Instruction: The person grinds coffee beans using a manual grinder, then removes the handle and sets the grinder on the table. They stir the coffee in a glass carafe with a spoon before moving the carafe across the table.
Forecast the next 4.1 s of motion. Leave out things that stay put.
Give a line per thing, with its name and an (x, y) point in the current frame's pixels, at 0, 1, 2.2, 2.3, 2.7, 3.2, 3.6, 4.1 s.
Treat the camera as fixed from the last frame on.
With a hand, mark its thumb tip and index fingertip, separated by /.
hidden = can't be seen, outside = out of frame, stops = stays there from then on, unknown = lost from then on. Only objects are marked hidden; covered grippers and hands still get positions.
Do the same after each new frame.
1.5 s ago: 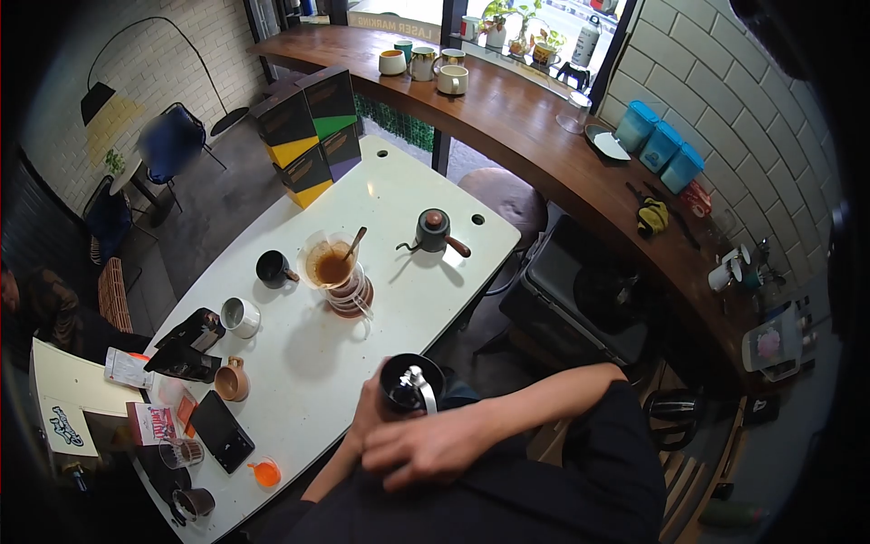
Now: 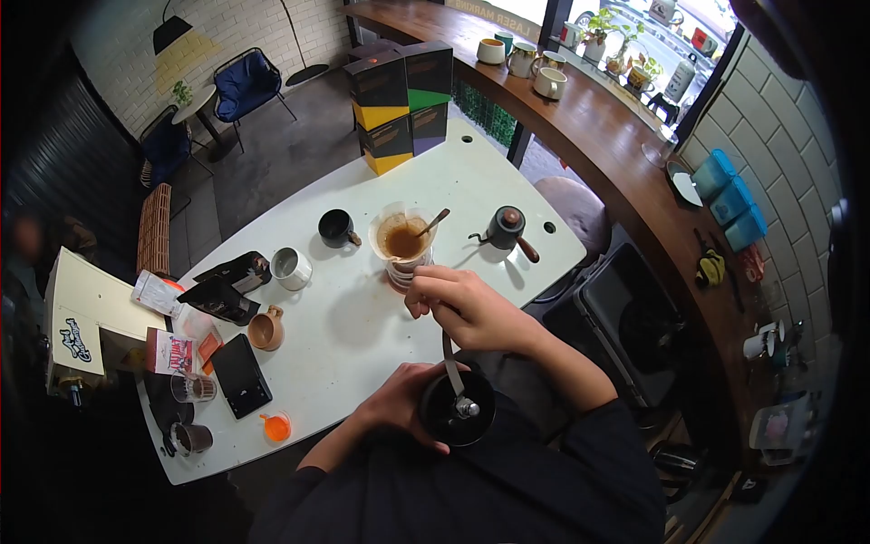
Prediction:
black manual coffee grinder: (457, 407) (453, 405) (406, 405) (404, 396) (399, 395) (412, 389) (449, 391) (402, 442)
left hand: (447, 449)/(471, 370) (432, 449)/(473, 376) (406, 447)/(417, 374) (394, 443)/(424, 362) (398, 424)/(402, 336) (434, 399)/(420, 350) (456, 446)/(447, 386) (414, 479)/(413, 409)
right hand: (445, 309)/(425, 307) (457, 317)/(436, 319) (501, 394)/(466, 397) (511, 399)/(469, 405) (481, 399)/(446, 416) (432, 464)/(419, 476) (371, 479)/(347, 465) (477, 398)/(467, 404)

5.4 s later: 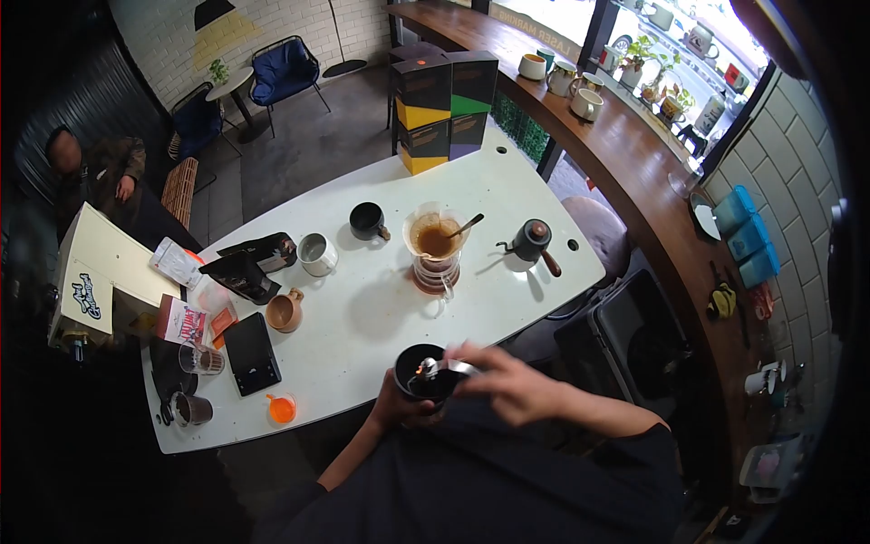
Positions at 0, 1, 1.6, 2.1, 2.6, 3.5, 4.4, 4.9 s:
black manual coffee grinder: (426, 375) (444, 360) (477, 370) (440, 411) (431, 383) (443, 383) (484, 426) (462, 400)
left hand: (435, 406)/(430, 363) (439, 408)/(439, 347) (463, 435)/(466, 363) (444, 451)/(444, 378) (432, 430)/(438, 361) (459, 415)/(432, 356) (479, 465)/(490, 391) (467, 434)/(468, 370)
right hand: (502, 394)/(458, 392) (478, 457)/(453, 450) (422, 470)/(391, 457) (499, 352)/(471, 344) (497, 401)/(499, 358) (465, 409)/(499, 405) (433, 369)/(419, 361) (526, 411)/(506, 420)

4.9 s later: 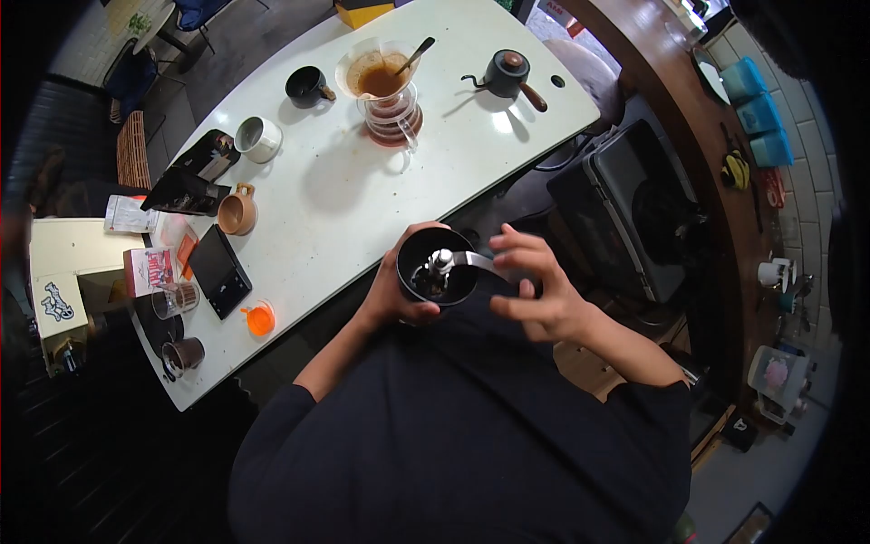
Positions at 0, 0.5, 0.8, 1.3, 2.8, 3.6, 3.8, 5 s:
black manual coffee grinder: (436, 268) (440, 280) (442, 287) (461, 246) (420, 221) (475, 220) (471, 282) (455, 281)
left hand: (448, 315)/(442, 227) (456, 289)/(468, 256) (448, 341)/(449, 250) (459, 276)/(451, 219) (427, 271)/(415, 214) (478, 285)/(475, 228) (452, 321)/(469, 255) (458, 335)/(453, 230)
right hand: (523, 277)/(497, 291) (362, 306)/(339, 306) (492, 213)/(469, 205) (396, 353)/(378, 359) (452, 252)/(485, 217) (342, 320)/(332, 290) (342, 244)/(319, 230) (386, 181)/(339, 177)

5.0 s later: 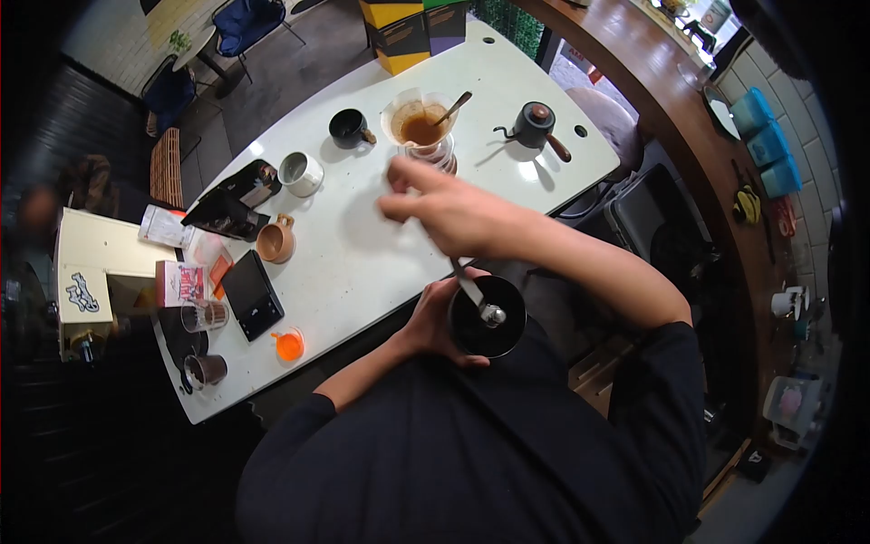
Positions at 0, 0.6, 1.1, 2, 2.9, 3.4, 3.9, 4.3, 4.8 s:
black manual coffee grinder: (487, 317) (450, 276) (490, 325) (451, 284) (416, 262) (400, 264) (428, 243) (472, 276) (435, 273)
left hand: (486, 367)/(485, 272) (460, 304)/(449, 268) (488, 342)/(470, 275) (466, 332)/(452, 255) (455, 299)/(411, 247) (445, 307)/(400, 241) (465, 284)/(432, 238) (490, 318)/(458, 255) (440, 320)/(453, 256)
right hand: (430, 224)/(389, 217) (471, 371)/(452, 369) (369, 291)/(340, 287) (485, 301)/(486, 220) (484, 286)/(488, 248) (445, 342)/(428, 337) (379, 362)/(337, 362) (349, 293)/(346, 291) (461, 197)/(450, 196)

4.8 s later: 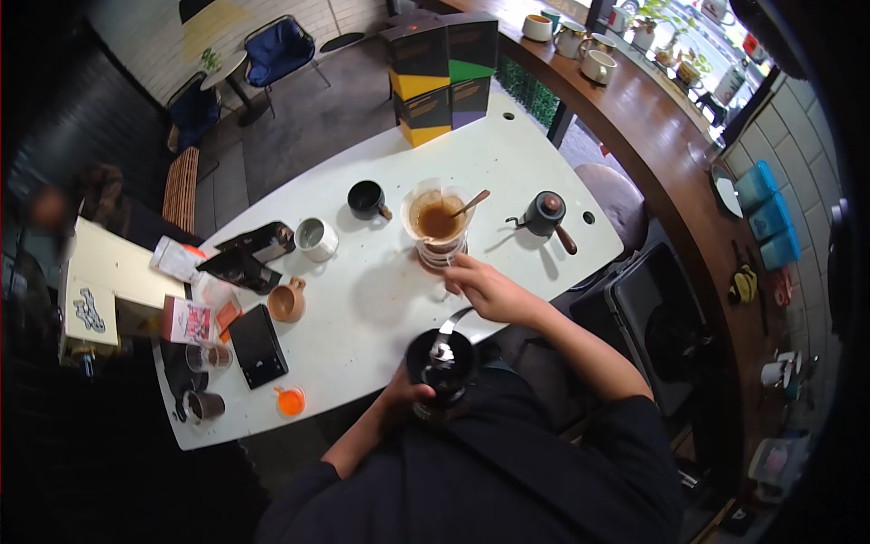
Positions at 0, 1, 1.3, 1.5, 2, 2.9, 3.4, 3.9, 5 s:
black manual coffee grinder: (439, 367) (409, 367) (383, 370) (385, 376) (372, 411) (519, 379) (620, 355) (651, 338) (586, 282)
left hand: (440, 411)/(456, 349) (437, 400)/(409, 336) (414, 401)/(391, 343) (412, 393)/(394, 351) (398, 443)/(390, 385) (535, 392)/(501, 347) (623, 377)/(582, 296) (645, 356)/(620, 288) (434, 307)/(447, 313)
right hand: (469, 299)/(459, 299) (484, 326)/(460, 324) (462, 355)/(430, 339) (379, 447)/(347, 442) (410, 347)/(383, 339) (573, 380)/(553, 372) (649, 469)/(663, 460) (674, 378)/(673, 371) (539, 321)/(565, 263)

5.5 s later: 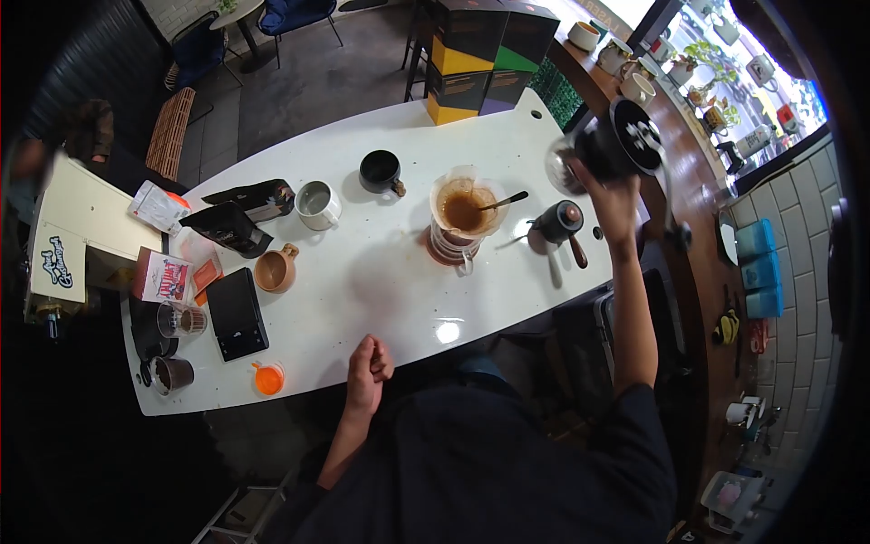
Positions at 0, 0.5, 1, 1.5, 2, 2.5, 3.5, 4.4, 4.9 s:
black manual coffee grinder: (612, 146) (528, 115) (503, 124) stops
black gooseneck kettle with wooden handle: (559, 222) (559, 222) (559, 222) (559, 222) (559, 222) (562, 220) (576, 207) (576, 200) (576, 200)
left hand: (368, 338)/(378, 355) (400, 324)/(414, 337) (431, 324)/(447, 330) (443, 321)/(457, 327) (432, 325)/(447, 329) (465, 257)/(426, 234) (423, 252)/(412, 238) (459, 250)/(437, 212) (458, 259)/(450, 221)
right hand: (570, 167)/(586, 142) (511, 136)/(525, 110) (493, 146)/(504, 112) (491, 148)/(504, 112) (581, 173)/(579, 157) (582, 244)/(585, 242) (597, 233)/(603, 227) (466, 260)/(460, 272) (467, 255)/(460, 274)

